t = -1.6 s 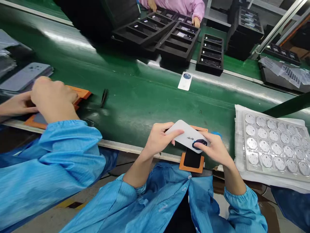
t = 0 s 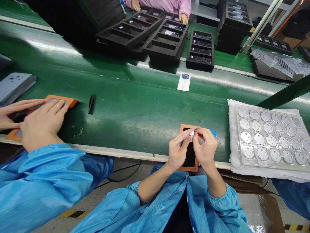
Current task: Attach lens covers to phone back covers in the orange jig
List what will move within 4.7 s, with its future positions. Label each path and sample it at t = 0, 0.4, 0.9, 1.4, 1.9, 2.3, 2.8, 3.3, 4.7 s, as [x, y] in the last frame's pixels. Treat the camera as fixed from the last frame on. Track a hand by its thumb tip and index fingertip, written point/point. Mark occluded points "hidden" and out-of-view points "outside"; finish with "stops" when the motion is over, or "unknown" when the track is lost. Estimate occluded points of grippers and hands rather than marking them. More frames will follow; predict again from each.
white phone back cover: [190, 133] [181, 125] [181, 132] [190, 147] [188, 149] [189, 150] [204, 143] [217, 147] [206, 101]
round lens cover: [192, 134] [192, 134] [192, 134] hidden hidden hidden hidden hidden [190, 106]
blue protective film: [201, 128] [203, 129] [211, 134] stops
left hand: [190, 137]/[194, 131] [179, 126]/[182, 124] [176, 139]/[182, 133] [182, 147]/[192, 141] [181, 148]/[188, 139] [181, 150]/[188, 142] [188, 147]/[188, 133] [197, 147]/[196, 147] [180, 121]/[181, 115]
right hand: [198, 133]/[193, 133] [209, 132]/[207, 133] [217, 136]/[217, 135] [198, 148]/[191, 142] [197, 148]/[190, 136] [198, 156]/[192, 141] [204, 149]/[200, 144] [203, 149]/[207, 149] [201, 95]/[205, 92]

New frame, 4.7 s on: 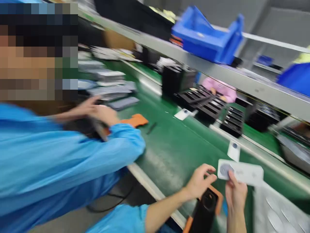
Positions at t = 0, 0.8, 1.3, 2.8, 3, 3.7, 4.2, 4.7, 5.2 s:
white phone back cover: [241, 172] [291, 190] stops
white phone back cover: [234, 151] [240, 154] [228, 199] [194, 168] [198, 171] [218, 196] [212, 186] [208, 183] [219, 223]
round lens cover: [226, 170] [284, 185] stops
round lens cover: hidden hidden hidden [217, 203] [221, 204] [227, 208] [227, 208] [227, 208] hidden
blue protective film: hidden hidden hidden [201, 181] [207, 182] [218, 190] [226, 197] [236, 214] [237, 214]
left hand: [216, 181]/[217, 175] outside [222, 199]/[225, 192] [202, 178]/[198, 179] [208, 183]/[204, 184] [217, 204]/[222, 193] [212, 189]/[213, 185] [211, 191]/[211, 186] [209, 217]/[222, 215]
right hand: [238, 166]/[240, 162] [241, 154]/[246, 155] [243, 208]/[239, 205] [217, 216]/[213, 207] [221, 212]/[218, 205] [224, 198]/[220, 195] [235, 207]/[233, 206] [250, 228]/[247, 227] [227, 231]/[220, 214]

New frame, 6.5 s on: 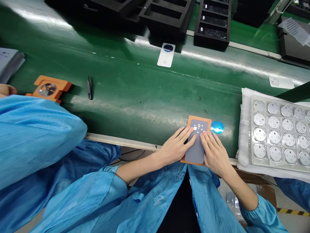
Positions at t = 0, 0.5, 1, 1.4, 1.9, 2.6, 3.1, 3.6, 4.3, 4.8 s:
white phone back cover: [196, 142] [206, 148] [222, 142] [224, 128] [220, 125] [261, 70] stops
white phone back cover: [166, 55] [166, 55] [166, 55] [166, 55] [166, 55] [185, 55] [191, 52] [177, 74] [152, 116] [169, 118]
round lens cover: hidden hidden hidden [201, 127] [199, 125] [254, 72] stops
round lens cover: hidden hidden hidden hidden hidden [267, 122] [259, 119] [264, 121] [198, 128] [196, 129]
blue protective film: hidden hidden hidden hidden hidden [184, 49] [203, 55] [190, 82] [169, 125] [190, 122]
left hand: [187, 146]/[196, 136] [190, 145]/[193, 126] [208, 143]/[210, 144] [198, 126]/[196, 126] [198, 124]/[196, 125] [197, 66]/[186, 51] [187, 49]/[181, 57] unknown
right hand: [206, 150]/[200, 134] [212, 151]/[207, 145] [226, 139]/[215, 131] [202, 130]/[205, 127] [201, 127]/[203, 123] [230, 120]/[229, 115] [258, 117]/[259, 112] [261, 121]/[265, 116] [200, 124]/[206, 129] [200, 132]/[198, 132]

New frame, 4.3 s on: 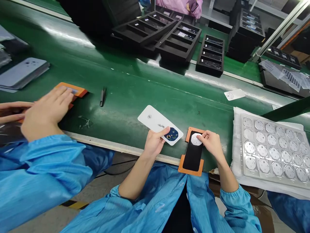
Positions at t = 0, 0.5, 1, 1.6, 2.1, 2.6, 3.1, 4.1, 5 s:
white phone back cover: [160, 125] [176, 127] [171, 125] [188, 139] [194, 137] [176, 124] [196, 151] [193, 154] [216, 149]
blue protective film: [171, 134] [190, 133] [185, 130] hidden hidden [212, 139] stops
left hand: [171, 127]/[167, 124] [184, 130]/[183, 131] [181, 130]/[181, 128] [192, 141]/[195, 136] [195, 143]/[199, 134] [181, 128]/[181, 123] [190, 149]/[199, 145] [187, 150]/[194, 142] [199, 149]/[199, 144]
right hand: [198, 135]/[203, 140] [199, 142]/[197, 142] [197, 149]/[194, 142] [199, 138]/[196, 139] [201, 136]/[198, 138] [221, 141]/[222, 146] [206, 151]/[198, 143] [202, 156]/[198, 141] [222, 154]/[219, 146]

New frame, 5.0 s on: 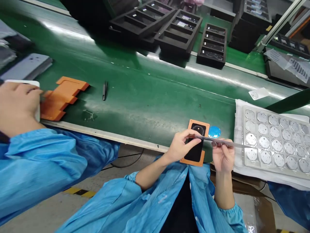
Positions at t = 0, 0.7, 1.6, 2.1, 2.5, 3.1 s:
white phone back cover: [217, 140] [221, 145] [240, 81] [232, 90] stops
round lens cover: hidden hidden [233, 80] [226, 90] stops
blue protective film: [215, 132] [215, 132] [215, 132] [214, 131] [212, 132] [205, 161]
left hand: [199, 139]/[199, 134] [207, 145]/[212, 145] [209, 145]/[217, 149] unknown
right hand: [223, 145]/[220, 137] [221, 142]/[212, 138] [228, 91]/[232, 89] [219, 130]/[219, 128] [214, 140]/[219, 131] [211, 168]/[207, 153]

